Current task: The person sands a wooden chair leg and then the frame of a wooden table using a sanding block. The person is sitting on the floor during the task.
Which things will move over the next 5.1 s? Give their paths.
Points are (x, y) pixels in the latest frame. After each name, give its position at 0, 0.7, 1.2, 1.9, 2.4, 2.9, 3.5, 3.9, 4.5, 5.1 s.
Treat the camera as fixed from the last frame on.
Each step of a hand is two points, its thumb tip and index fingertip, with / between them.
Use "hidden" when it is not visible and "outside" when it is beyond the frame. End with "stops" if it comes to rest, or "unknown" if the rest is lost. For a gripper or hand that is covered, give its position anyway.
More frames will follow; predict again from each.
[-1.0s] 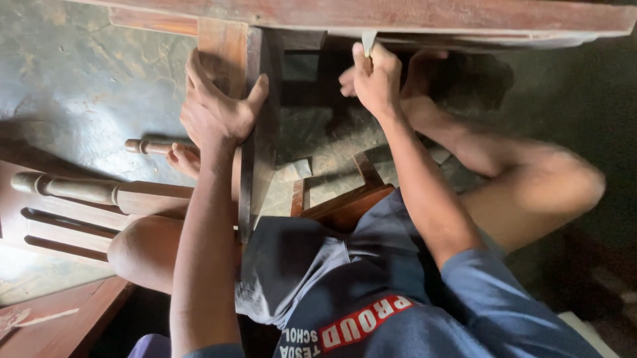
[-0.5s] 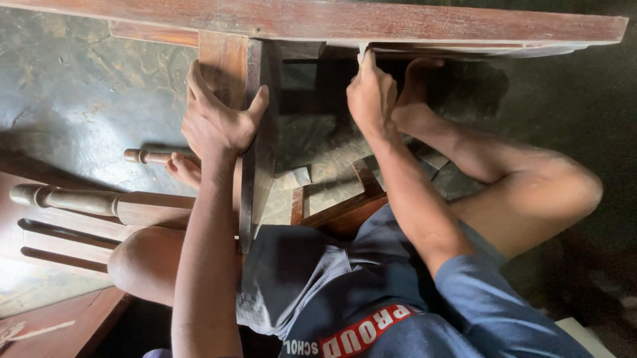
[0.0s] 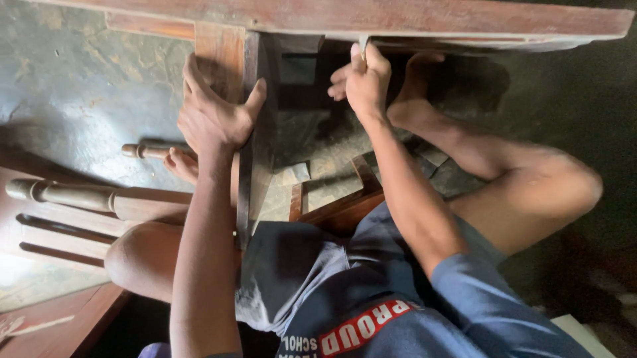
folded sandpaper: (363, 44) (365, 44) (367, 41) (410, 21) (463, 31) outside (314, 5) (629, 7) outside outside
left hand: (260, 76)/(189, 52) (262, 77)/(190, 53) (263, 77)/(191, 52) (262, 77)/(191, 53) (261, 77)/(189, 52) (261, 78)/(189, 52) (260, 78)/(187, 52) (263, 78)/(188, 52) (261, 185)/(193, 155) (257, 170)/(226, 173)
right hand: (356, 44)/(349, 60) (357, 50)/(348, 62) (359, 43)/(353, 58) (393, 70)/(410, 8) (427, 57)/(470, 6) (317, 22)/outside (314, 21)/outside (621, 18)/(609, 36) outside outside

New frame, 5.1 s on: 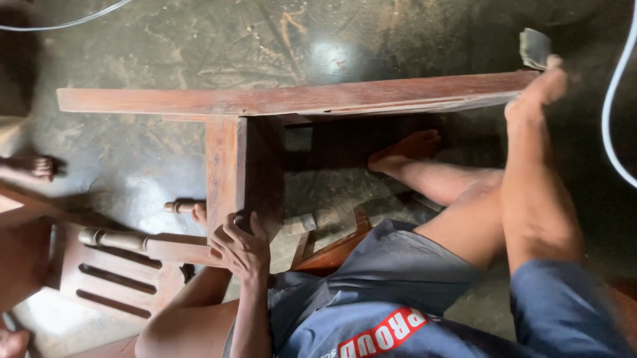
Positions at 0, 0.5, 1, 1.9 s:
folded sandpaper: (535, 48) (567, 51) (625, 58) (610, 100)
reddish wooden chair: (249, 137) (237, 153) (221, 151) (164, 141)
left hand: (255, 215)/(229, 216) (318, 186)/(303, 179) (288, 126)/(284, 113) (113, 117)/(115, 96)

